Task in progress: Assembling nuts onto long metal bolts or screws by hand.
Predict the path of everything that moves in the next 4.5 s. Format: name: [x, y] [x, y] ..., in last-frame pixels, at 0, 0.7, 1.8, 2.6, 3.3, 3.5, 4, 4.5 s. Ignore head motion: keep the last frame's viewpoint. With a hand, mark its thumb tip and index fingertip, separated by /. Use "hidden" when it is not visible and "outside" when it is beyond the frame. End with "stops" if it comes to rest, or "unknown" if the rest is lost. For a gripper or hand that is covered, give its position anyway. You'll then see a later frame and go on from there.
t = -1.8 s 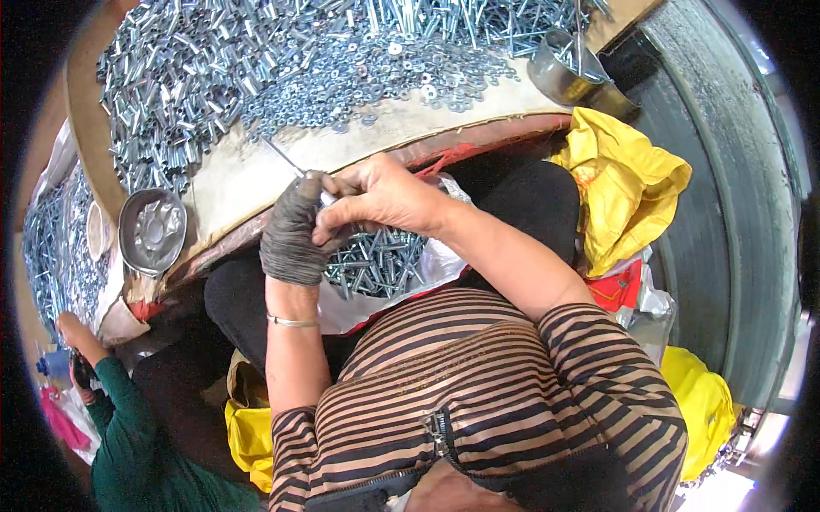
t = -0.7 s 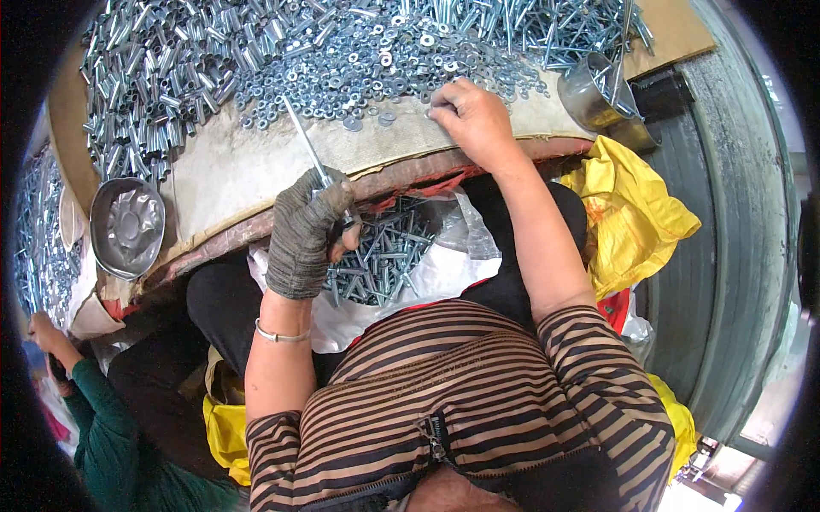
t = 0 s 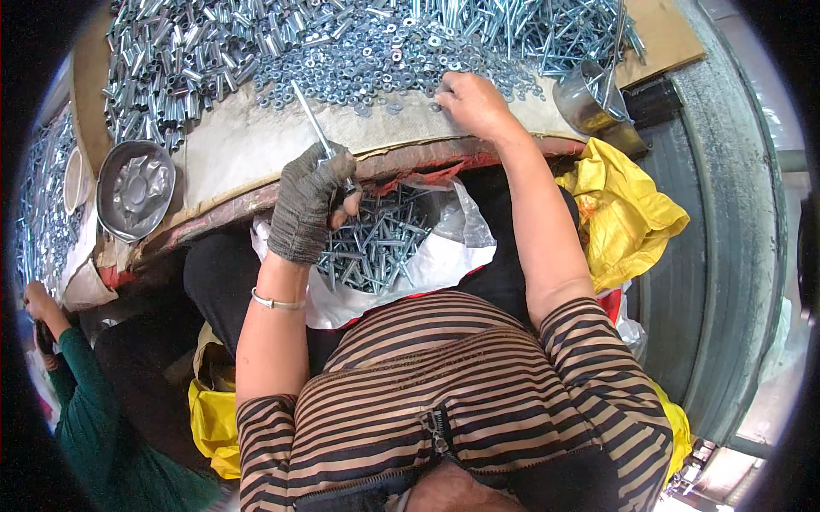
long metal bolt with sleeve: [320, 133] [304, 135] [355, 122] [385, 167] [280, 118] [368, 134] [401, 139] hidden
left hand: [349, 154]/[351, 168] [338, 152]/[340, 163] [363, 170]/[354, 173] [379, 204]/[369, 192] [308, 154]/[302, 150] [359, 170]/[347, 170] [374, 182]/[359, 183] [233, 142]/[262, 126]
right hand: [440, 96]/[443, 89] [428, 102]/[439, 99] [380, 95]/[376, 87] [408, 121]/[402, 112] [374, 112]/[327, 121] [389, 97]/[362, 111] [379, 133]/[400, 151] [420, 116]/[423, 118]

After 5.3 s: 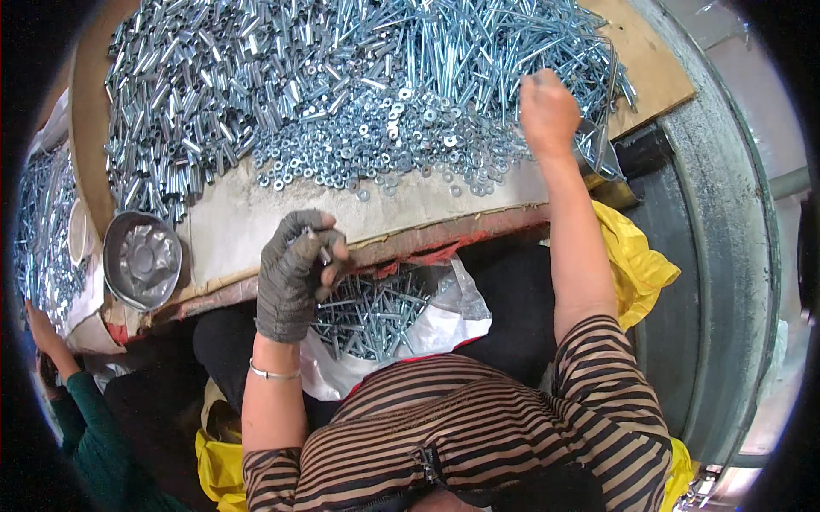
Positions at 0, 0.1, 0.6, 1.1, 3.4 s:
long metal bolt: hidden [530, 86] [401, 207] [379, 271] [311, 215]
short metal sleeve: [318, 247] [318, 242] [293, 240] [321, 278] [349, 259]
left hand: [318, 232]/[329, 223] [305, 229]/[322, 212] [267, 232]/[288, 227] [309, 252]/[345, 237] [350, 234]/[353, 247]
right hand: [522, 81]/[529, 86] [540, 86]/[543, 91] [393, 230]/[404, 226] [417, 287]/[409, 276] [452, 186]/[461, 179]

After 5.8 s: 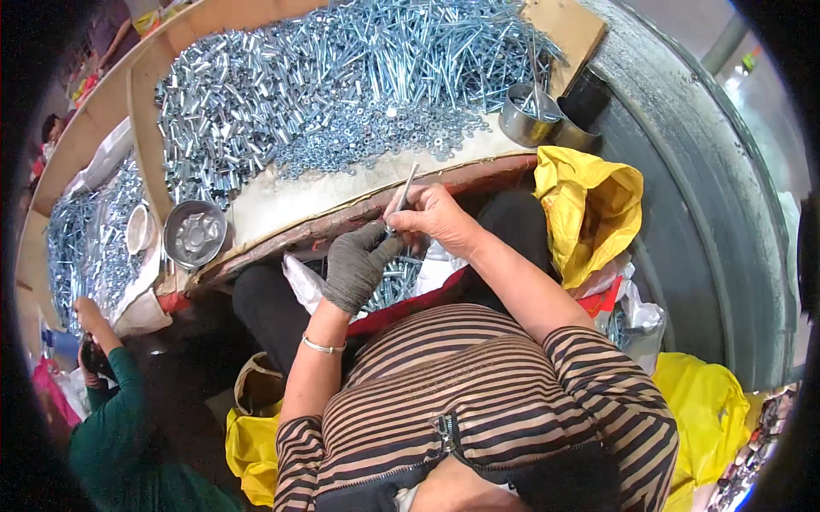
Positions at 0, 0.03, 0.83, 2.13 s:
long metal bolt: [402, 201] [401, 196] [406, 182] [426, 225]
left hand: [399, 242]/[394, 240] [401, 243]/[395, 240] [403, 223]/[396, 220] [406, 258]/[398, 263]
right hand: [392, 217]/[388, 219] [387, 215]/[383, 218] [438, 163]/[423, 175] [416, 238]/[424, 243]

